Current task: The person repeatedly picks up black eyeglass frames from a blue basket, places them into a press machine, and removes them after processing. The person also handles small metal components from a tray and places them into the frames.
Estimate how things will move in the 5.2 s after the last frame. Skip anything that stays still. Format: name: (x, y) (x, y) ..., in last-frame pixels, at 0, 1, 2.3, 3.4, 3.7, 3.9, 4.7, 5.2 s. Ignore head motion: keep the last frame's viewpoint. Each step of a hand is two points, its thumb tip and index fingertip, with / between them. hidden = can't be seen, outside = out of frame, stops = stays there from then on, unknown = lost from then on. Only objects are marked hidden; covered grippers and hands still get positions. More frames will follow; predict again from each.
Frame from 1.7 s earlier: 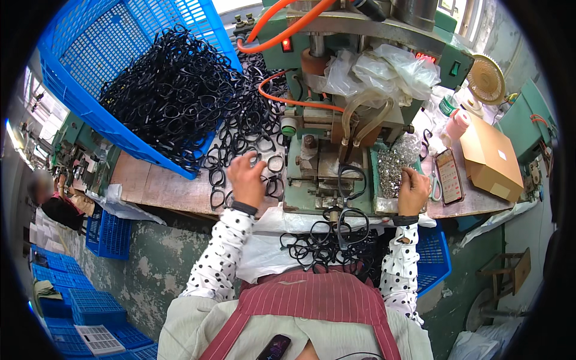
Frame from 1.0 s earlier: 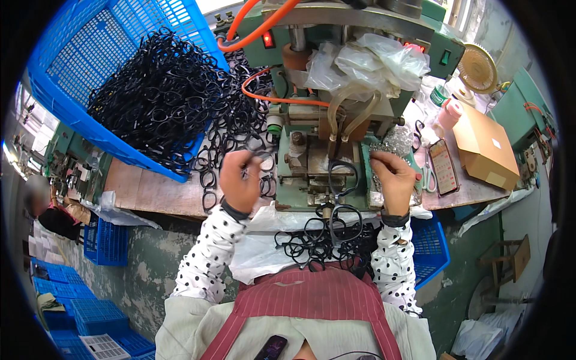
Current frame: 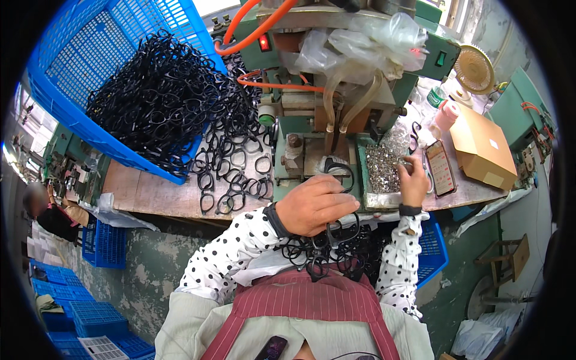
black eyeglass frame: hidden (251, 187) (343, 209) (337, 204) (337, 204) (337, 204) hidden hidden
black eyeglass frame: hidden hidden hidden (236, 181) (235, 172) (297, 189) (330, 208) (316, 217)
left hand: (333, 215)/(356, 205) (245, 174)/(236, 178) (338, 217)/(359, 209) (234, 178)/(228, 176) (238, 162)/(234, 162) (298, 185)/(306, 171) (333, 225)/(347, 218) (316, 218)/(326, 213)
right hand: (397, 167)/(406, 161) (394, 171)/(396, 167) (363, 156)/(376, 137) (393, 169)/(394, 166) (385, 164)/(384, 159) (366, 161)/(366, 151) (353, 154)/(369, 135) (436, 146)/(449, 148)

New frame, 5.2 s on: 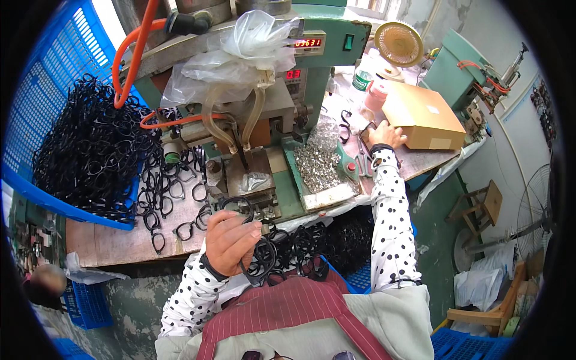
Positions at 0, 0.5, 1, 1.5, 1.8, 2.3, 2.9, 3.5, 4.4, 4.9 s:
black eyeglass frame: (249, 238) (256, 233) (271, 220) (275, 216) (269, 218) (270, 217) (270, 217) hidden hidden hidden
black eyeglass frame: (195, 225) (195, 225) (195, 225) (195, 225) (195, 225) (192, 220) (176, 204) (193, 164) (279, 212) (278, 214)
left hand: (253, 237)/(258, 231) (261, 239)/(269, 228) (269, 229)/(284, 212) (275, 230)/(285, 213) (263, 232)/(261, 213) (187, 212)/(181, 223) (169, 199)/(169, 197) (198, 167)/(195, 158) (278, 228)/(283, 211) (152, 192)/(155, 180)
right hand: (370, 129)/(385, 126) (377, 117)/(385, 112) (339, 152)/(341, 144) (326, 172)/(331, 167) (327, 163)/(330, 165) (329, 165)/(331, 162) (308, 163)/(309, 159) (254, 173)/(268, 153) (328, 160)/(331, 158) (338, 160)/(335, 155)

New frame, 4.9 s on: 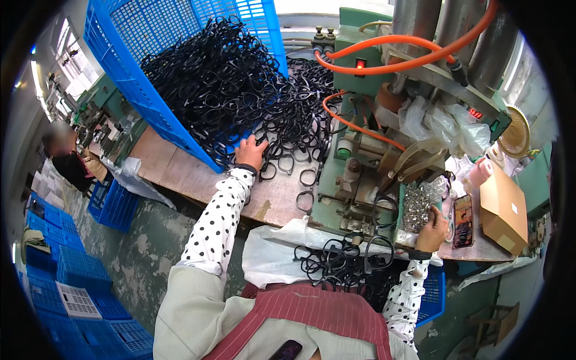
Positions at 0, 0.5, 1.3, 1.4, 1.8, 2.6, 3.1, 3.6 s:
black eyeglass frame: (261, 157) (276, 166) (332, 231) (328, 161) (325, 135) (347, 220) (374, 233) (375, 230)
left hand: (257, 152)/(265, 144) (277, 158)/(285, 154) (355, 213)/(366, 204) (347, 173)/(352, 159) (344, 148)/(347, 140) (359, 212)/(377, 205) (371, 238)/(390, 233) (290, 189)/(288, 173)
right hand: (431, 213)/(432, 208) (411, 204)/(414, 199) (379, 192)/(400, 175) (379, 194)/(397, 178) (389, 197)/(394, 191) (380, 189)/(404, 174) (421, 221)/(427, 220) (432, 213)/(433, 212)

